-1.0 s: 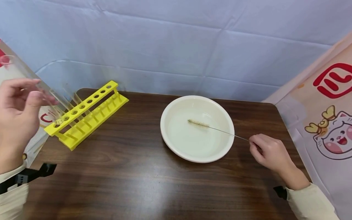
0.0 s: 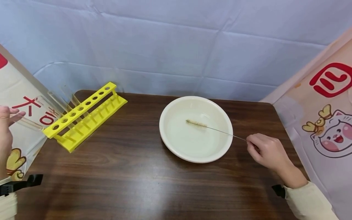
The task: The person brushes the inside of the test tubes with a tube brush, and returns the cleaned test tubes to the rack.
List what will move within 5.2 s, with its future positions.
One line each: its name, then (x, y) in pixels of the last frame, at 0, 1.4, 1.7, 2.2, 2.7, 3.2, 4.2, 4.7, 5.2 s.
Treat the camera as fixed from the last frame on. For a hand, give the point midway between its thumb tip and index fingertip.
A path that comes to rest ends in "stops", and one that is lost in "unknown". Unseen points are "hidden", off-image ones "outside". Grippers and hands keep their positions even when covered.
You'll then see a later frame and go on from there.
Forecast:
clear glass test tube: (22, 121) (28, 119) (37, 119) (46, 124) stops
clear glass test tube: (56, 115) (56, 115) (56, 115) (56, 115) (56, 115) (56, 115) (53, 113) (34, 99) (22, 94)
left hand: (13, 105) (37, 105) (48, 111) (54, 117) (55, 117) (59, 114) (57, 108) (41, 94) (14, 77)

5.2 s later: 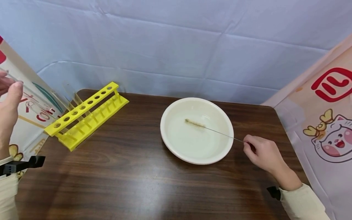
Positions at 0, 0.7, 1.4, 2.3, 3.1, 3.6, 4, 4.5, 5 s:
clear glass test tube: (26, 92) (86, 98) (136, 111) (142, 117) (150, 117) (157, 117) (161, 116) (168, 117) (175, 119)
wire-handled tube brush: (216, 131) (215, 130) (221, 131) (223, 122) (222, 120) (218, 121) (208, 121) (196, 122) (184, 121)
left hand: (19, 75) (104, 96) (146, 110) (158, 116) (166, 118) (172, 118) (176, 118) (182, 119) (189, 122)
right hand: (249, 145) (246, 144) (257, 138) (268, 128) (269, 128) (263, 130) (253, 129) (239, 131) (226, 133)

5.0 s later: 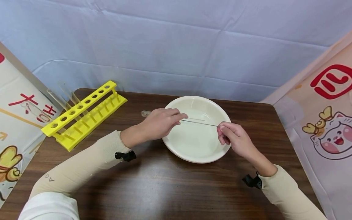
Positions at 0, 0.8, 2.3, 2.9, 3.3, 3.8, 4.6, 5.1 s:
clear glass test tube: (173, 117) (174, 117) (163, 118) (162, 117) (160, 117) (157, 116) stops
wire-handled tube brush: (182, 120) (183, 119) (200, 124) (206, 125) (203, 127) (209, 124) (220, 125) (222, 125)
left hand: (187, 120) (187, 120) (176, 121) (175, 120) (174, 120) (170, 119) stops
right hand: (224, 131) (229, 134) (242, 131) (247, 131) (245, 137) (251, 135) (265, 130) (267, 130)

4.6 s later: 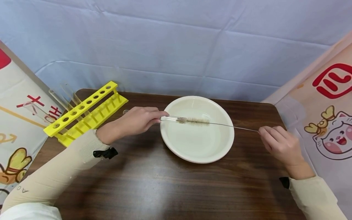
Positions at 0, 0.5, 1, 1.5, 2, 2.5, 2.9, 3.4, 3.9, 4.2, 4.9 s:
clear glass test tube: (155, 117) (156, 117) (154, 112) (153, 111) (153, 111) (158, 112) (159, 113) (167, 115) (171, 116) stops
wire-handled tube brush: (219, 125) (222, 125) (220, 124) (218, 122) (215, 123) (204, 122) (199, 122) (184, 119) (180, 119) (180, 118) (183, 119)
left hand: (169, 119) (169, 120) (167, 115) (168, 113) (168, 114) (172, 114) (174, 116) (181, 118) (185, 120) stops
right hand: (264, 130) (267, 130) (264, 133) (261, 136) (259, 135) (248, 133) (241, 131) (227, 131) (221, 132) (223, 131) (229, 134)

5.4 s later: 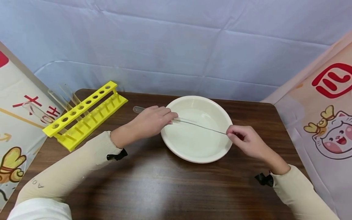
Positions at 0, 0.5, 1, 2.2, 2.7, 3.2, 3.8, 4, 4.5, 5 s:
clear glass test tube: (165, 117) (162, 116) (159, 116) (152, 115) stops
wire-handled tube brush: (193, 123) (200, 125) (204, 126) (212, 126) (213, 128) (216, 131) (218, 129) (218, 129) (217, 128) (214, 128)
left hand: (178, 119) (175, 119) (173, 118) (166, 117) stops
right hand: (232, 137) (240, 135) (247, 133) (256, 134) (255, 138) (262, 144) (269, 143) (269, 144) (265, 142) (257, 138)

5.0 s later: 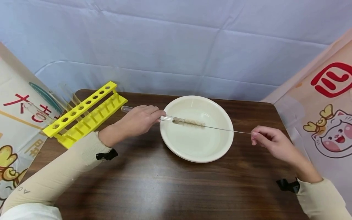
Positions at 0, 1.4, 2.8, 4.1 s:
clear glass test tube: (153, 116) (166, 117) (168, 116) (161, 114)
wire-handled tube brush: (213, 128) (181, 121) (177, 120) (198, 123)
left hand: (167, 118) (179, 120) (181, 120) (174, 117)
right hand: (257, 137) (224, 131) (225, 134) (242, 135)

